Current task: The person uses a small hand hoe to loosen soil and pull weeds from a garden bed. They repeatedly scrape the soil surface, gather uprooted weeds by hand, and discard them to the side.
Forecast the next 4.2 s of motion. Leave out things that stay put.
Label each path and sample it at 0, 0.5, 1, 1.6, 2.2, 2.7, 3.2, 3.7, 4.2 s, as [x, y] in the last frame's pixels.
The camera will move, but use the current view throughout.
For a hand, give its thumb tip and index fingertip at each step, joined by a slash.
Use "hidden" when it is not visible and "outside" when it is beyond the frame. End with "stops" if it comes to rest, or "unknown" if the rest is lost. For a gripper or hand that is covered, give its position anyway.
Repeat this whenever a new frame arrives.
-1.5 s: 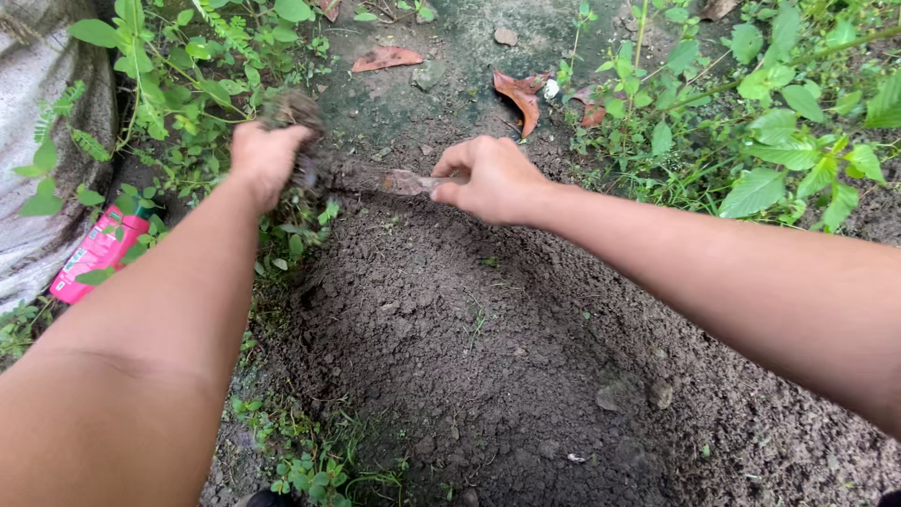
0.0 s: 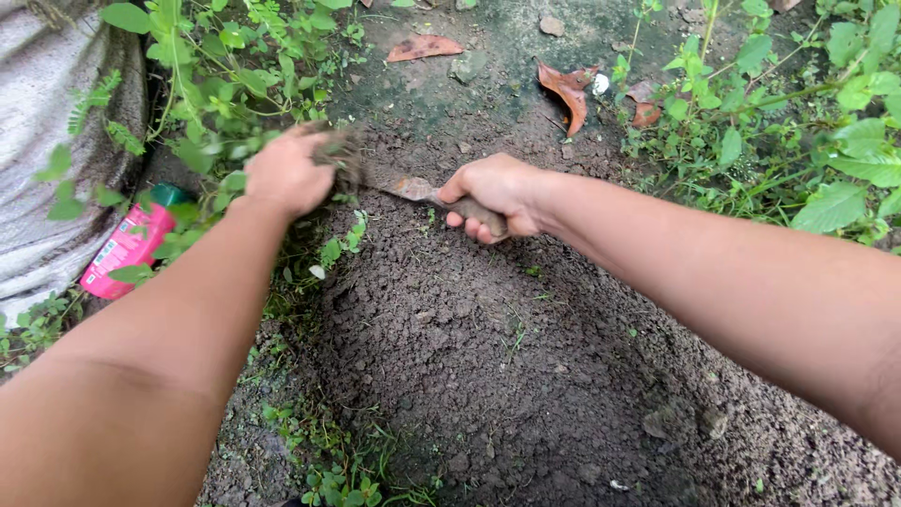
small rusty hand hoe with wooden handle: [425, 193] [429, 162] [421, 203] [369, 186] [518, 204] [545, 249] [506, 250] [488, 267] [479, 243]
bunch of weeds with soil-covered roots: [321, 169] [246, 155] [267, 184] [262, 188] [363, 205] [322, 232] [320, 231] [324, 239] [296, 232]
left hand: [320, 171]/[339, 136] [251, 140]/[231, 153] [305, 169]/[273, 162] [288, 180]/[267, 182] [407, 185]/[394, 154] [377, 228]/[370, 220] [365, 228]/[381, 191] [379, 239]/[374, 225] [318, 219]/[305, 190]
right hand: [443, 195]/[445, 203] [461, 166]/[457, 172] [440, 207]/[439, 210] [376, 202]/[384, 204] [543, 207]/[541, 208] [577, 249]/[573, 255] [528, 248]/[528, 255] [507, 285]/[511, 279] [506, 243]/[503, 248]

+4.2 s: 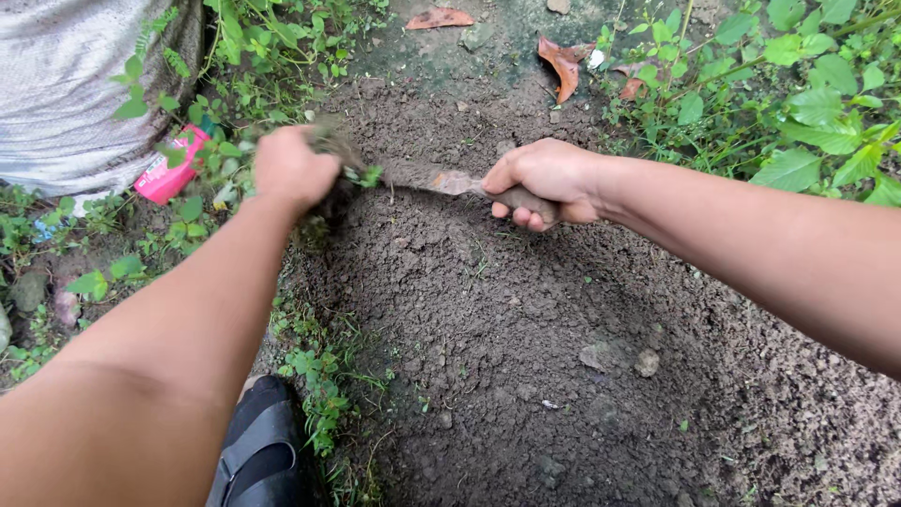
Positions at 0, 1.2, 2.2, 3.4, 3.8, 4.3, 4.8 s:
small rusty hand hoe with wooden handle: [465, 183] [424, 185] [424, 204] [445, 194] [446, 209] [440, 223] [452, 238]
bunch of weeds with soil-covered roots: [313, 166] [298, 193] [272, 203] [225, 179] [287, 222] [296, 230] [308, 201]
left hand: [332, 156]/[325, 131] [306, 177]/[292, 183] [329, 206]/[311, 200] [237, 165]/[215, 154] [332, 226]/[315, 220] [328, 247]/[295, 249] [332, 215]/[316, 179]
right hand: [489, 184]/[486, 190] [442, 195]/[445, 197] [437, 206]/[442, 216] [459, 204]/[462, 205] [459, 218]/[467, 221] [452, 237]/[456, 243] [466, 255]/[472, 262]

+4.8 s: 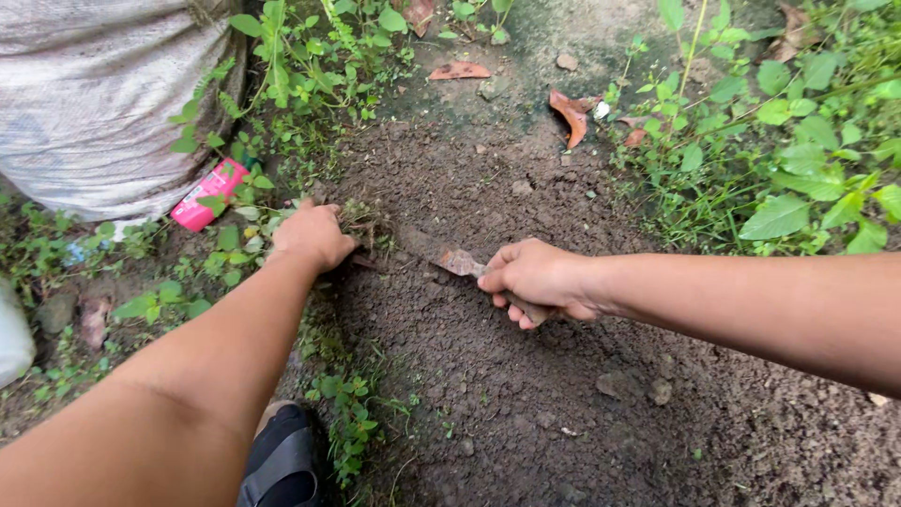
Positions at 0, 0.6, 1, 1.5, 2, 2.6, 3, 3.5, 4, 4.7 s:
small rusty hand hoe with wooden handle: [470, 266] [466, 284] [471, 265] [506, 262] [551, 260] [577, 264] [607, 235] [657, 243] [723, 263] outside
bunch of weeds with soil-covered roots: [331, 228] [297, 222] [315, 232] [393, 246] [388, 228] [397, 251] [417, 257] [459, 250] [521, 261] outside
left hand: [353, 242]/[339, 208] [312, 217]/[308, 220] [335, 214]/[303, 215] [417, 273]/[403, 230] [415, 224]/[396, 216] [472, 263]/[440, 195] [458, 267]/[438, 230] [532, 253]/[501, 214] [580, 254]/[550, 227] outside
right hand: [483, 282]/[489, 289] [473, 310]/[481, 322] [485, 282]/[490, 294] [520, 272]/[531, 289] [566, 270]/[569, 284] [592, 276]/[592, 290] [623, 249]/[627, 261] [676, 257]/[683, 271] [752, 279]/[747, 289] outside

